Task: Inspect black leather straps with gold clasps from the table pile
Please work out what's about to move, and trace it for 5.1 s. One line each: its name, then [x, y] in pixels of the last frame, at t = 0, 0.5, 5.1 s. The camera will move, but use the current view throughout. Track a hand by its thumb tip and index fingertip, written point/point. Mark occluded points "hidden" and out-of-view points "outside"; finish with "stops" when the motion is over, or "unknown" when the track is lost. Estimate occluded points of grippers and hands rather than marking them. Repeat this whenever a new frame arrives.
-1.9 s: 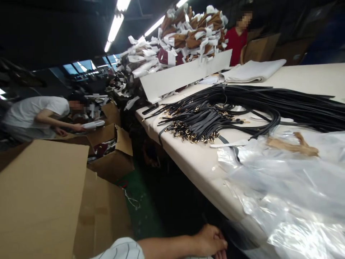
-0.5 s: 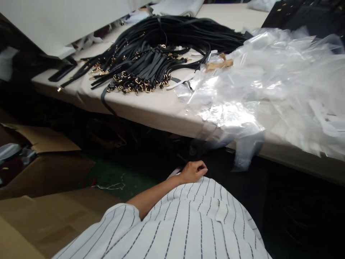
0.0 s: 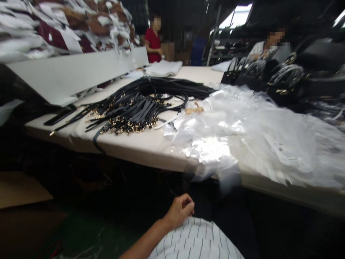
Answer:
black leather strap with gold clasps: hidden [185, 97] outside
left hand: [194, 204]/[193, 208] [178, 110]/[177, 114] [294, 146]/[290, 147]

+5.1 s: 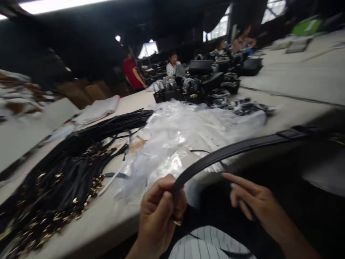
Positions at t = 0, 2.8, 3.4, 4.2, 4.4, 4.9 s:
black leather strap with gold clasps: [237, 148] [250, 207] [234, 203] [229, 200] [235, 203] [229, 205]
right hand: [230, 190]/[221, 184] [277, 183]/[262, 173] [290, 186]/[262, 176] [286, 195]/[277, 188] [280, 197]/[275, 194] [267, 203]/[263, 202]

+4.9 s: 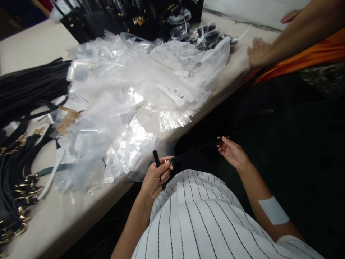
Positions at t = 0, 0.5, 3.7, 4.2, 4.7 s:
black leather strap with gold clasps: [194, 151] [180, 156] [166, 175] [168, 168] [178, 177]
left hand: [171, 162]/[173, 159] [176, 155]/[178, 152] unknown
right hand: [221, 138]/[219, 139] [183, 174]/[178, 169] [226, 168]/[218, 170] [219, 156]/[211, 152] [236, 146]/[233, 143]

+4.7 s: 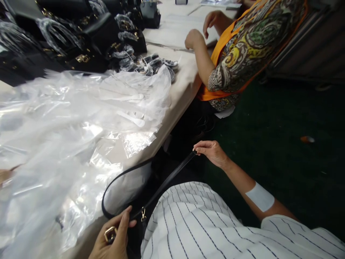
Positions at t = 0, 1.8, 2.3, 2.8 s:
black leather strap with gold clasps: [151, 201] [189, 188] [173, 203] [133, 243]
right hand: [196, 149]/[194, 147] [237, 134]/[239, 132] [199, 155]/[198, 153] [174, 205]/[171, 206]

